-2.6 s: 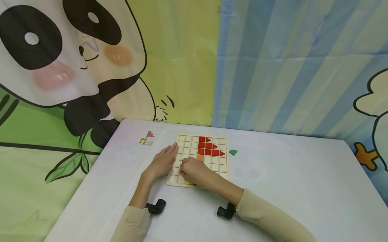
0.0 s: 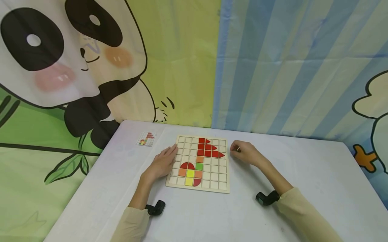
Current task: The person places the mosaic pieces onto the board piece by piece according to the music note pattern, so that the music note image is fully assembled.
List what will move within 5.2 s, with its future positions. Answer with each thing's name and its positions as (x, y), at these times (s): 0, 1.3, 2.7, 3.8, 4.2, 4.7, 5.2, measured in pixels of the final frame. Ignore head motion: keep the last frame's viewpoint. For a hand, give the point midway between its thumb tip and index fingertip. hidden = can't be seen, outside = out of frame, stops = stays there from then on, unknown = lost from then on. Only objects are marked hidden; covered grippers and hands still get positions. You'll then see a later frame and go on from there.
green quarter-circle mosaic tile: hidden (209, 156) (188, 175) (181, 178) stops
right hand: (229, 153) (205, 159) (185, 180) (177, 184) (177, 186) (179, 187) (183, 182)

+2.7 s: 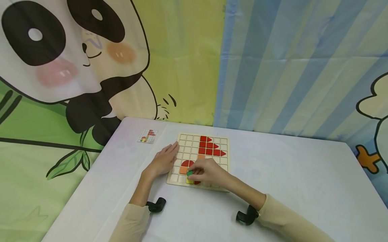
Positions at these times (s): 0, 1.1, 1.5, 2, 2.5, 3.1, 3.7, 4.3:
green quarter-circle mosaic tile: (190, 173) (182, 176) stops
right hand: (187, 178) (178, 182) (179, 183) (180, 185) (184, 180) (209, 165) (250, 144) unknown

